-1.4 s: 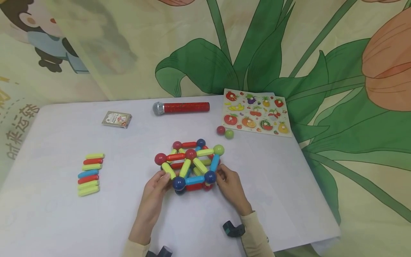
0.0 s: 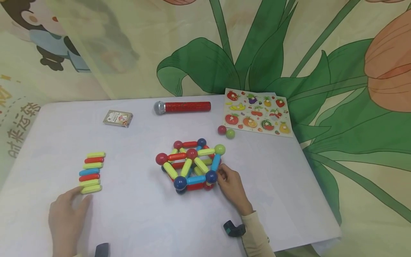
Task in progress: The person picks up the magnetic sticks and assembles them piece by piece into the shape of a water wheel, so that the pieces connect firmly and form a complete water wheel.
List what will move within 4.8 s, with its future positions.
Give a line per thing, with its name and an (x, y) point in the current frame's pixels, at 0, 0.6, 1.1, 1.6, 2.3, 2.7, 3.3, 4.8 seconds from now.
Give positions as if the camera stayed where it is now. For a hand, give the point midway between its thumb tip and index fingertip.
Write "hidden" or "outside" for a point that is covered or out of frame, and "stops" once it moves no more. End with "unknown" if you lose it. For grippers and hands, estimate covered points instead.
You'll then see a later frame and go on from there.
yellow-green magnetic stick: (91, 189) (91, 189) (91, 189) (91, 189) (91, 189) (93, 188) (102, 181) (181, 186)
left hand: (80, 193) (162, 168) (164, 163) (162, 148) (158, 164) (93, 188) (100, 184) (88, 183)
right hand: (214, 173) (214, 158) (210, 155) (206, 142) (202, 155) (219, 160) stops

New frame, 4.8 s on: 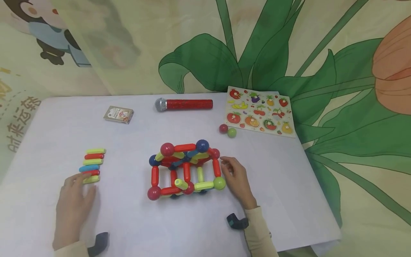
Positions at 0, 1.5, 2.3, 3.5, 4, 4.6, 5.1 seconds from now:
yellow-green magnetic stick: (91, 179) (171, 166) stops
red magnetic stick: (91, 173) (91, 173) (91, 173) (91, 173) (91, 173) (94, 174) (108, 171)
green magnetic ball: (232, 132) (232, 132) (232, 132) (178, 184) stops
left hand: (88, 180) (163, 169) (96, 174) (86, 182) (85, 181) (86, 178) (104, 175)
right hand: (220, 162) (220, 163) (220, 162) (177, 185) (174, 184) (217, 175) (224, 175)

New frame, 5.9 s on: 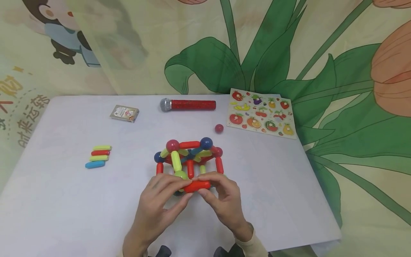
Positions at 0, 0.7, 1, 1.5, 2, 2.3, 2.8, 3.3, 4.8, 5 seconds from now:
red magnetic stick: (197, 186) (202, 179) stops
blue magnetic stick: (95, 164) (95, 164) (95, 164) (95, 164) (97, 165) (99, 166) (115, 157) (169, 156) (213, 160) (211, 160)
left hand: (190, 191) (144, 176) (139, 174) (86, 170) (88, 169) (90, 170) (109, 163) (163, 163) (118, 161) (109, 161)
right hand: (198, 183) (198, 179) (206, 175) (232, 171) (230, 171) (232, 171) (231, 169) (222, 163) (216, 156) (214, 156)

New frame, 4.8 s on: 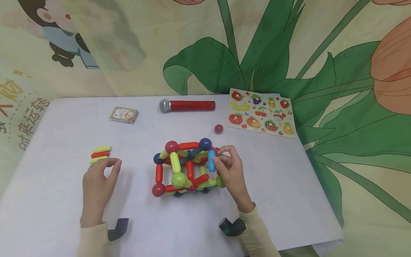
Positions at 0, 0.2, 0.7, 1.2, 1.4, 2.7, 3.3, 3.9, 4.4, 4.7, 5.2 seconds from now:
yellow-green magnetic stick: (98, 159) (98, 159) (98, 159) (98, 159) (98, 159) (98, 159) (98, 159) (99, 160) (106, 164) (142, 171) (165, 184)
red magnetic ball: (218, 129) (218, 129) (218, 129) (219, 129) (219, 131) (215, 177) stops
left hand: (117, 163) (108, 163) (110, 166) (113, 169) (114, 170) (116, 172) (115, 172) (95, 162) (104, 166) (138, 175) (163, 187)
right hand: (215, 157) (214, 157) (221, 147) (215, 129) (214, 132) (219, 176) (211, 174) (238, 162) stops

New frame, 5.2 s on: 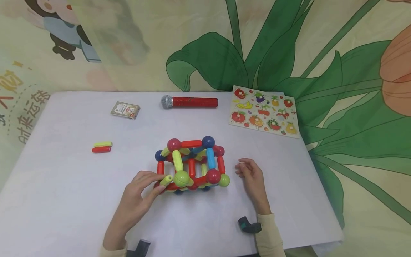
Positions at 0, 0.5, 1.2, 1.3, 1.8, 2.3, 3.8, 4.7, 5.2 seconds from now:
red magnetic stick: (101, 150) (101, 150) (101, 150) (101, 150) (101, 150) (101, 150) (101, 150) (108, 153) (189, 174)
green magnetic ball: (182, 179) (182, 179) (180, 179) (179, 179) (174, 180) stops
left hand: (164, 184) (167, 180) (183, 178) (182, 178) (176, 180) (170, 182) (103, 159) (102, 155) (183, 179)

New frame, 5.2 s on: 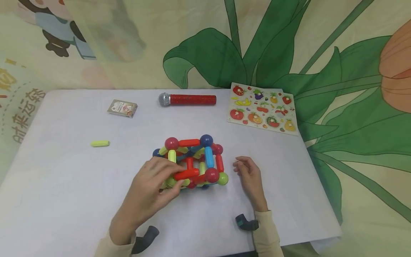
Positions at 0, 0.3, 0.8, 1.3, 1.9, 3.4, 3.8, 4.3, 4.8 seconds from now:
red magnetic stick: (187, 174) (192, 177) (197, 175) (197, 175) (197, 175) (197, 175) (197, 175) hidden hidden
yellow-green magnetic stick: (100, 143) (100, 143) (100, 143) (100, 144) (148, 148) (223, 173) (228, 169) (221, 175) (221, 175)
left hand: (181, 178) (187, 182) (147, 156) (95, 144) (144, 151) (199, 179) (205, 178) (213, 179) (213, 179)
right hand: (237, 161) (236, 161) (236, 161) (236, 161) (237, 158) (221, 175) (224, 170) (219, 175) (217, 175)

